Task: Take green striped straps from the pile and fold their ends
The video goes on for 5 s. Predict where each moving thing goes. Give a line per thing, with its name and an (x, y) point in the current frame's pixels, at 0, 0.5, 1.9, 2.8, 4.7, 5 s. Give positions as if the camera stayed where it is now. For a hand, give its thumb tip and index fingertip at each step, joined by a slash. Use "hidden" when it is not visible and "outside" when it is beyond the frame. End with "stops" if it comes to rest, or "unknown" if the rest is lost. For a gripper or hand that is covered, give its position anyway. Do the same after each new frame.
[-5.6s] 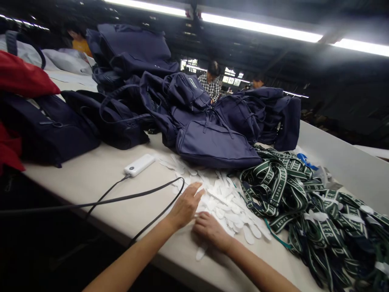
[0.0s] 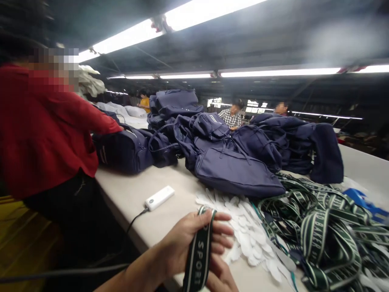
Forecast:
green striped strap: (199, 251) (195, 230) (194, 212) (203, 222) (221, 228) (219, 242)
left hand: (213, 206)/(226, 216) (196, 180)/(206, 178) (204, 175)/(208, 171) (205, 212)/(214, 216) (217, 268)/(228, 271) (203, 244)/(215, 237)
right hand: (190, 261)/(182, 250) (201, 234)/(192, 236) (198, 225)/(190, 222) (206, 232)/(202, 217) (222, 222)/(217, 230) (232, 211)/(228, 217)

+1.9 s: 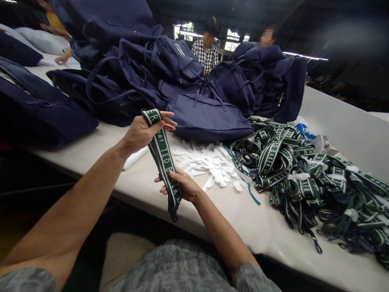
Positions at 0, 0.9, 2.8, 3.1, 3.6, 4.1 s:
green striped strap: (164, 162) (177, 169) (193, 171) (192, 182) (196, 173) (193, 172)
left hand: (170, 122)/(175, 116) (176, 160)/(188, 162) (189, 202)/(199, 201) (175, 187)/(186, 179) (193, 177)/(190, 166) (196, 170)/(196, 172)
right hand: (172, 173)/(165, 172) (180, 176)/(177, 166) (195, 166)/(192, 173) (204, 154)/(201, 160) (202, 147)/(197, 150) (201, 147)/(197, 145)

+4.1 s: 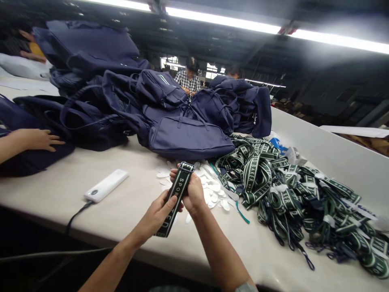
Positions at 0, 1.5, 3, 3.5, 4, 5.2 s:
green striped strap: (175, 198) (199, 228) (165, 228) (156, 219) (133, 234) (141, 201)
left hand: (177, 196)/(179, 197) (192, 246)/(193, 224) (170, 231)/(170, 219) unknown
right hand: (183, 171)/(178, 169) (211, 205)/(206, 207) (164, 204)/(168, 196) (177, 206)/(170, 225) (169, 216)/(156, 214) (161, 240)/(142, 244)

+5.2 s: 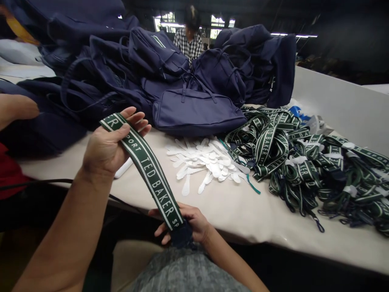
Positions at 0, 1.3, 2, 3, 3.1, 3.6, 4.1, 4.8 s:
green striped strap: (151, 174) (177, 182) (150, 179) (178, 175) (183, 182) (194, 200) (177, 204) (158, 207)
left hand: (134, 124)/(134, 111) (148, 231)/(157, 211) (147, 169)/(154, 162) (181, 185)/(171, 168) (183, 188)/(177, 173) (194, 214)/(193, 200) (180, 209)/(177, 206) (159, 206)/(162, 204)
right hand: (175, 208)/(158, 210) (195, 139)/(195, 153) (161, 137)/(162, 151) (184, 172)/(170, 173) (188, 171)/(177, 170) (199, 183)/(193, 190) (190, 172)/(186, 178) (214, 152)/(212, 151)

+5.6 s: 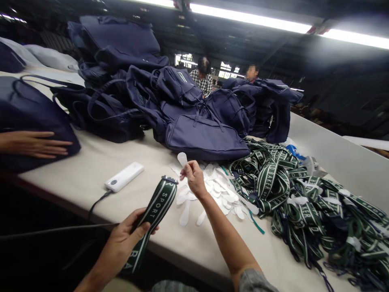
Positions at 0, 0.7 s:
green striped strap: (150, 223) (156, 229)
left hand: (152, 221)/(151, 213) (160, 219)/(165, 216)
right hand: (186, 166)/(183, 169) (165, 214)/(167, 223)

